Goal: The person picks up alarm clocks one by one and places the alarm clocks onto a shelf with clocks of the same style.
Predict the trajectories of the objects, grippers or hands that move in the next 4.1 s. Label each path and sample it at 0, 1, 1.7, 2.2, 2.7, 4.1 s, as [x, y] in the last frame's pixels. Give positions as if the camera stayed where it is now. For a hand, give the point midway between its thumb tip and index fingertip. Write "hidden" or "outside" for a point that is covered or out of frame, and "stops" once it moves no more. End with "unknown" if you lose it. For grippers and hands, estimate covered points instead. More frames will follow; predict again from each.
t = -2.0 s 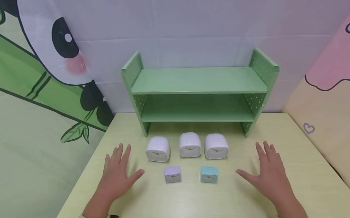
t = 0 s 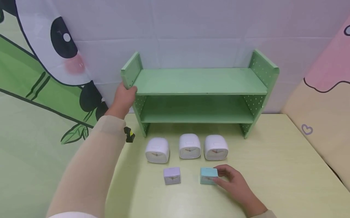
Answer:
small blue square alarm clock: [209, 176] [209, 175] [214, 166] [214, 156] [213, 132] [207, 82]
right hand: [208, 173] [209, 171] [216, 163] [215, 152] [214, 128] [207, 78]

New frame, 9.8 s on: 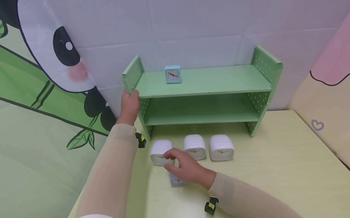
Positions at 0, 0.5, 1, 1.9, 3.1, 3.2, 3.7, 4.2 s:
small purple square alarm clock: [177, 179] [177, 179] [177, 179] [177, 179] [177, 175] [179, 173] [196, 151] [216, 122]
right hand: [159, 161] [160, 167] [164, 172] [174, 176] [174, 172] [175, 170] [192, 148] [213, 119]

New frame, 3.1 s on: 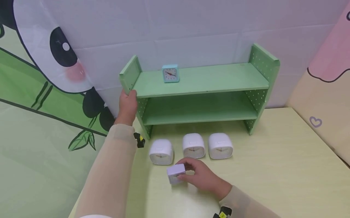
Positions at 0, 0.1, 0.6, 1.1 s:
small purple square alarm clock: [176, 174] [178, 172] [194, 150] [213, 120]
right hand: [172, 171] [174, 169] [190, 147] [211, 118]

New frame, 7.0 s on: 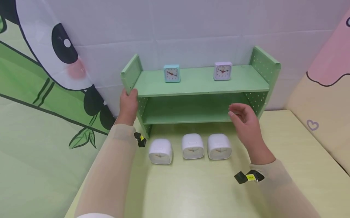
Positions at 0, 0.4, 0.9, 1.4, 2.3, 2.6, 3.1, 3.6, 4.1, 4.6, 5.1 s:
white rounded alarm clock: [219, 147] [219, 147] [219, 147] [219, 147] [219, 145] [219, 145] [218, 145] [219, 142] [225, 134] [227, 122] [221, 114]
right hand: [226, 109] [224, 125] [221, 140] [215, 144] [213, 143] [214, 143] [213, 143] [213, 141] [220, 132] [222, 120] [216, 112]

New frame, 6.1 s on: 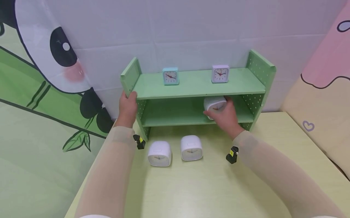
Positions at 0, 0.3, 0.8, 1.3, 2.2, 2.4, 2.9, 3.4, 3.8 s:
white rounded alarm clock: [215, 107] [216, 105] [222, 104] [225, 103] stops
right hand: [209, 104] [210, 101] [217, 100] [220, 99] [224, 113] [220, 116] [206, 130] [197, 140] [190, 145]

